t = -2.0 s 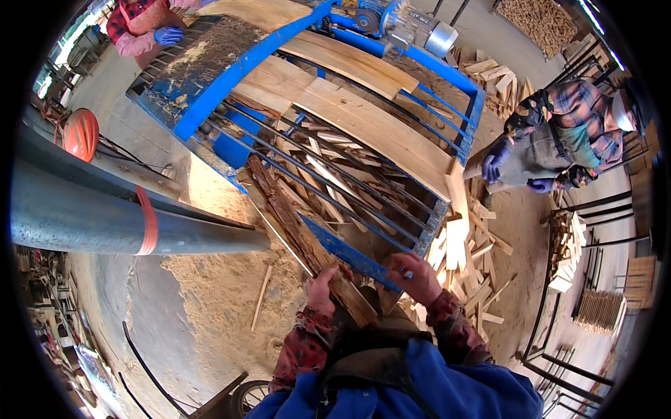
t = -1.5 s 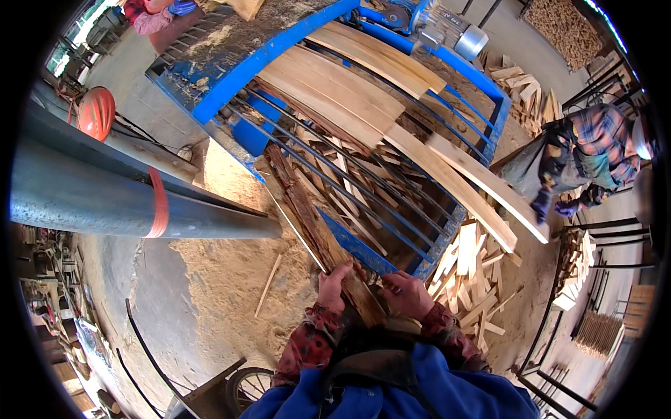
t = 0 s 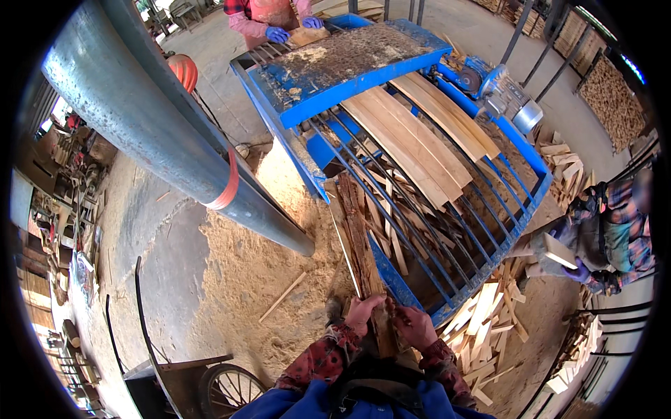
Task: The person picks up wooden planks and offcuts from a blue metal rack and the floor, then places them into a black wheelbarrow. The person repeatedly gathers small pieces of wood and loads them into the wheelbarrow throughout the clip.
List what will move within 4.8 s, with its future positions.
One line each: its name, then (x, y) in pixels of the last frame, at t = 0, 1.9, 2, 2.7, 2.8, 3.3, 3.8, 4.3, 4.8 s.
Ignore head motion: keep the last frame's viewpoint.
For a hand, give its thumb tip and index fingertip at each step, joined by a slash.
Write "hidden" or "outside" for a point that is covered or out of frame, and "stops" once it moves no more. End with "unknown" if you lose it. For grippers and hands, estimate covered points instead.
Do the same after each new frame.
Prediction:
bundle of bark-covered offcuts: (362, 257) (355, 232) (354, 233) (344, 231) (344, 230) (363, 239) (338, 281) (283, 315) (205, 362)
flat wooden plank with bark edge: hidden (446, 124) (444, 124) (452, 121) (456, 123) (382, 206) (317, 279) (270, 317) (203, 367)
left hand: (381, 295)/(387, 297) (386, 291)/(386, 284) (385, 292)/(385, 284) (380, 290)/(382, 283) (381, 286)/(382, 280) (390, 274)/(393, 271) (364, 308)/(371, 308) (302, 326)/(311, 329) (227, 370)/(231, 365)
right hand: (395, 320)/(396, 311) (477, 158)/(482, 156) (473, 155)/(478, 154) (488, 154)/(497, 157) (497, 160)/(506, 163) (452, 286)/(456, 274) (386, 351)/(398, 327) (318, 374)/(324, 350) (259, 401)/(254, 373)

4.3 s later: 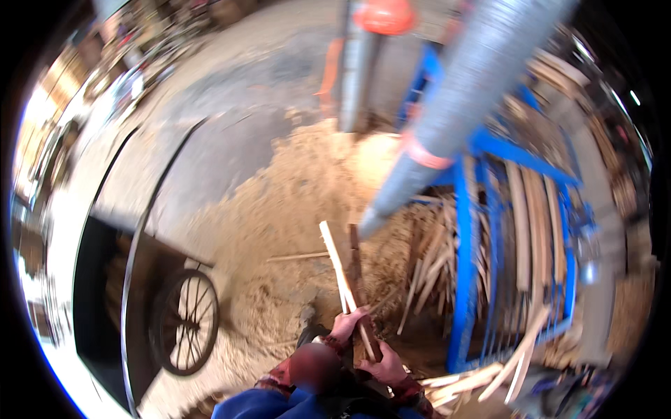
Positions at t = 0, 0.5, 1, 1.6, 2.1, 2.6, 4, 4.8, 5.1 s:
bundle of bark-covered offcuts: (358, 288) (228, 275) (96, 276) hidden hidden hidden hidden hidden hidden
flat wooden plank with bark edge: (342, 281) (219, 277) (97, 273) hidden hidden hidden hidden hidden hidden
thin pale wooden stick: (298, 257) (298, 257) (298, 257) (298, 257) (298, 257) (298, 257) (380, 256) (385, 276) (384, 279)
left hand: (368, 309)/(369, 316) (258, 303)/(259, 298) (90, 284)/(99, 286) (299, 345)/(301, 342) (320, 305)/(319, 308) (303, 277)/(299, 277) (378, 260)/(379, 254) (388, 279)/(381, 276) (388, 279)/(383, 277)
right hand: (358, 363)/(371, 342) (274, 357)/(283, 323) (289, 339)/(286, 321) (348, 333)/(352, 323) (396, 327)/(399, 323) (404, 316)/(397, 316) (430, 306)/(439, 306) (441, 298)/(444, 299) (434, 302)/(436, 302)

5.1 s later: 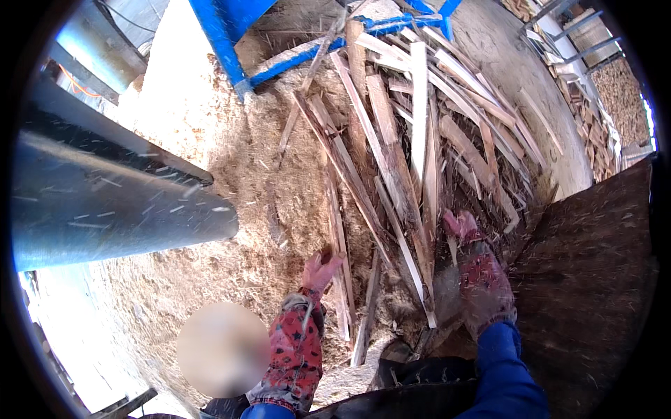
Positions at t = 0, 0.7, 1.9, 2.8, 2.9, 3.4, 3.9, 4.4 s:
thin pale wooden stick: (338, 251) (348, 229) hidden hidden hidden hidden hidden hidden
bundle of long thin wood strips: (390, 209) (375, 228) (355, 299) outside outside outside outside outside
left hand: (342, 255)/(332, 249) (371, 242)/(360, 244) (380, 266)/(377, 254) outside outside outside outside outside
right hand: (448, 215)/(451, 211) (411, 230)/(405, 235) (400, 264)/(404, 255) outside/(409, 418) outside outside outside/(369, 418) outside

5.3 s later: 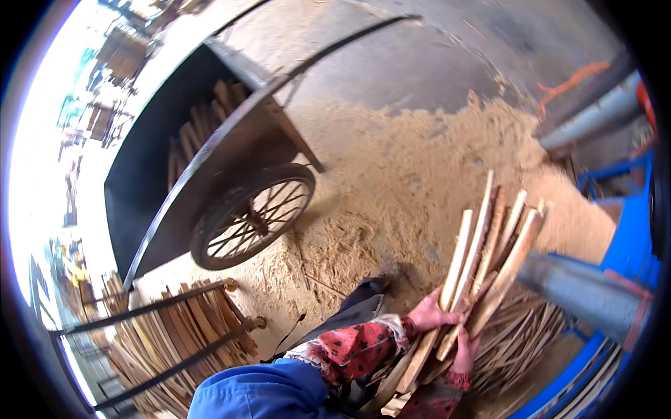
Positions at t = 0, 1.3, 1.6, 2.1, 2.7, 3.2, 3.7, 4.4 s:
bundle of long thin wood strips: (467, 288) (251, 151) (221, 119) (216, 115) (216, 115) (216, 115) hidden hidden
left hand: (463, 318)/(450, 286) (206, 211)/(223, 185) (168, 121)/(185, 121) (229, 159)/(230, 169) (211, 142)/(220, 141) (376, 328)/(381, 326) (436, 332)/(434, 331) (506, 325)/(504, 321)
right hand: (463, 329)/(472, 318) (208, 250)/(247, 202) (178, 122)/(209, 105) (234, 164)/(251, 149) (304, 286)/(320, 284) (371, 334)/(377, 336) (417, 363)/(419, 362) (446, 364)/(440, 366)

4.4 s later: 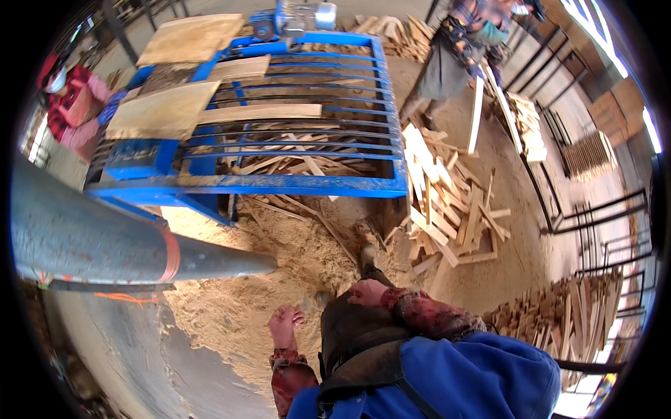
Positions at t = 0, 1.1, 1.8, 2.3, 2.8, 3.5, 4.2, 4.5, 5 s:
left hand: (291, 308)/(291, 308) (363, 239)/(361, 238) (355, 229)/(355, 230) (288, 222)/(292, 225) (249, 194)/(262, 201) (256, 184)/(270, 193) (257, 181)/(272, 188) (254, 184)/(269, 193) (252, 183)/(268, 194)
right hand: (349, 302)/(355, 296) (391, 230)/(388, 225) (391, 222)/(389, 222) (396, 215)/(397, 217) (396, 220)/(396, 221) (396, 217)/(395, 219) (399, 216)/(399, 219) (395, 216)/(397, 220) (396, 218)/(393, 219)

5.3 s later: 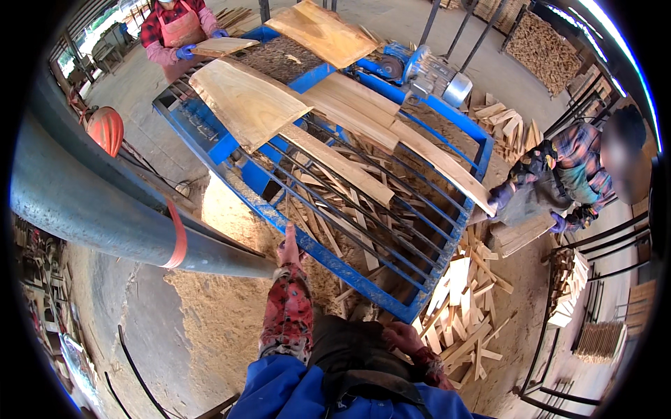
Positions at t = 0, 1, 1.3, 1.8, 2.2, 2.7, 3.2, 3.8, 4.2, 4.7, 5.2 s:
long brown bark-edged strip: hidden hidden hidden hidden (363, 126) (363, 126) (363, 126) (363, 126) (363, 126) (363, 126) (474, 208)
left hand: (289, 222)/(296, 237) (289, 223)/(298, 239) (290, 223)/(299, 239) (294, 223)/(303, 241) (297, 223)/(303, 240) (296, 223)/(304, 237) (293, 223)/(303, 238) (289, 223)/(298, 239) (286, 224)/(295, 237) (280, 227)/(286, 237) (291, 257)/(298, 264)
right hand: (387, 332)/(385, 327) (387, 327)/(385, 325) (388, 326)/(386, 328) (390, 322)/(389, 327) (394, 321)/(392, 326) (394, 322)/(392, 326) (391, 323)/(390, 328) (388, 326)/(386, 328) (402, 326)/(400, 320) (479, 242)/(489, 221) (507, 231)/(507, 218)

